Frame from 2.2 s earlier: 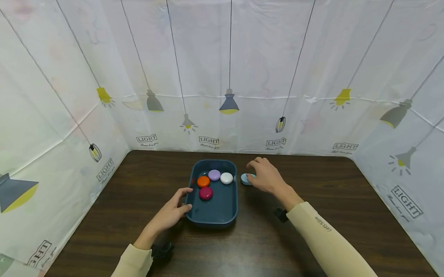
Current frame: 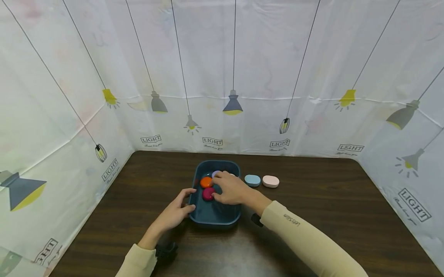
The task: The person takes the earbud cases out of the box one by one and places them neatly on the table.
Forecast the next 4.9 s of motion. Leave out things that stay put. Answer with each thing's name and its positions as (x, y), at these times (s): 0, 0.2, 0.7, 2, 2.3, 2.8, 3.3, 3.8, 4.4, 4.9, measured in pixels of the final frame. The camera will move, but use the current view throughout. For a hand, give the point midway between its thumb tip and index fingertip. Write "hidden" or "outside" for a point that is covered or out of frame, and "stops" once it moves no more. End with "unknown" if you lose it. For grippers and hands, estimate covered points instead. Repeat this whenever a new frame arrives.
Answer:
magenta round earbud case: (208, 195) (208, 195) (208, 197) (211, 200) (213, 200) (218, 198) (226, 195) (238, 191) (251, 180) (262, 175)
right hand: (217, 189) (215, 192) (211, 198) (216, 204) (217, 203) (220, 199) (228, 198) (240, 192) (252, 181) (262, 176)

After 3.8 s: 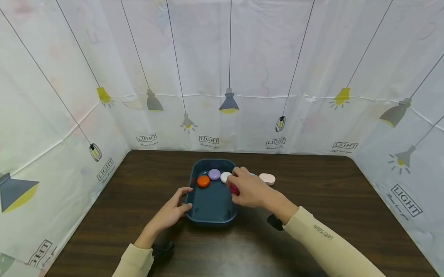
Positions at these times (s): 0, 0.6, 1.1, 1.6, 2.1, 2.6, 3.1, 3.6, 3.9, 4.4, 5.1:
magenta round earbud case: (234, 189) (248, 178) (258, 173) (268, 169) (277, 169) (281, 173) (282, 177) (283, 178) (286, 180) stops
right hand: (237, 191) (248, 179) (259, 174) (269, 170) (279, 169) (283, 174) (284, 179) (284, 179) (284, 176) (277, 170) (259, 169)

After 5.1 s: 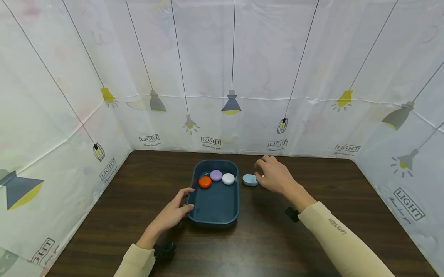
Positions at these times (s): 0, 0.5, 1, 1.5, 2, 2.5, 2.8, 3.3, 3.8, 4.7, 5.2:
orange round earbud case: (205, 182) (205, 182) (205, 182) (205, 182) (205, 182) (205, 182) (205, 182) (204, 184) (207, 190) (211, 195) (216, 192)
right hand: (261, 170) (249, 172) (237, 174) (228, 174) (221, 174) (213, 177) (209, 182) (208, 188) (210, 192) (216, 199) (220, 196)

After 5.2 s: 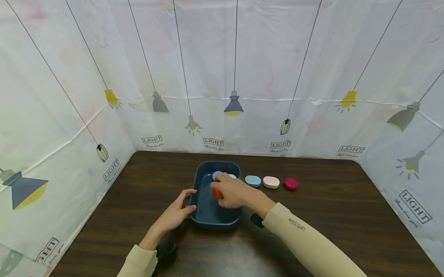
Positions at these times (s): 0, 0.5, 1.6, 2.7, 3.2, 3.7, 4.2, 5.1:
orange round earbud case: (218, 193) (222, 189) (242, 181) (252, 186) (251, 193) (251, 195) stops
right hand: (222, 197) (225, 193) (244, 181) (253, 187) (252, 192) (252, 195) (254, 191) (247, 177)

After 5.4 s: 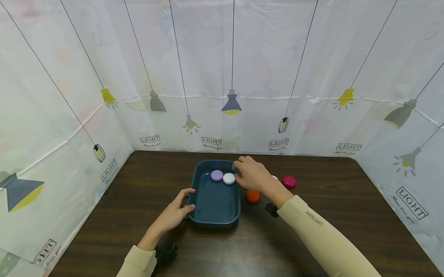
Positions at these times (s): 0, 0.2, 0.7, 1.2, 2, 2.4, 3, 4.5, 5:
lavender round earbud case: (216, 175) (216, 175) (216, 175) (216, 175) (214, 178) (213, 183) (213, 189) (219, 196) (228, 192)
right hand: (240, 173) (235, 172) (225, 171) (220, 175) (216, 180) (216, 184) (216, 191) (222, 198) (230, 194)

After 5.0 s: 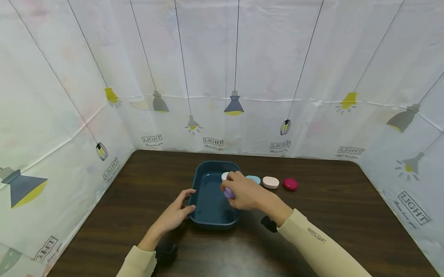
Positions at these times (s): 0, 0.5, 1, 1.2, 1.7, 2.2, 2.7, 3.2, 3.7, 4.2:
lavender round earbud case: (229, 193) (238, 191) (245, 187) (251, 187) (262, 185) (269, 186) (271, 193) (271, 196) (272, 198) hidden
right hand: (231, 195) (239, 193) (248, 188) (252, 188) (264, 186) (271, 188) (273, 194) (273, 196) (272, 197) (265, 189)

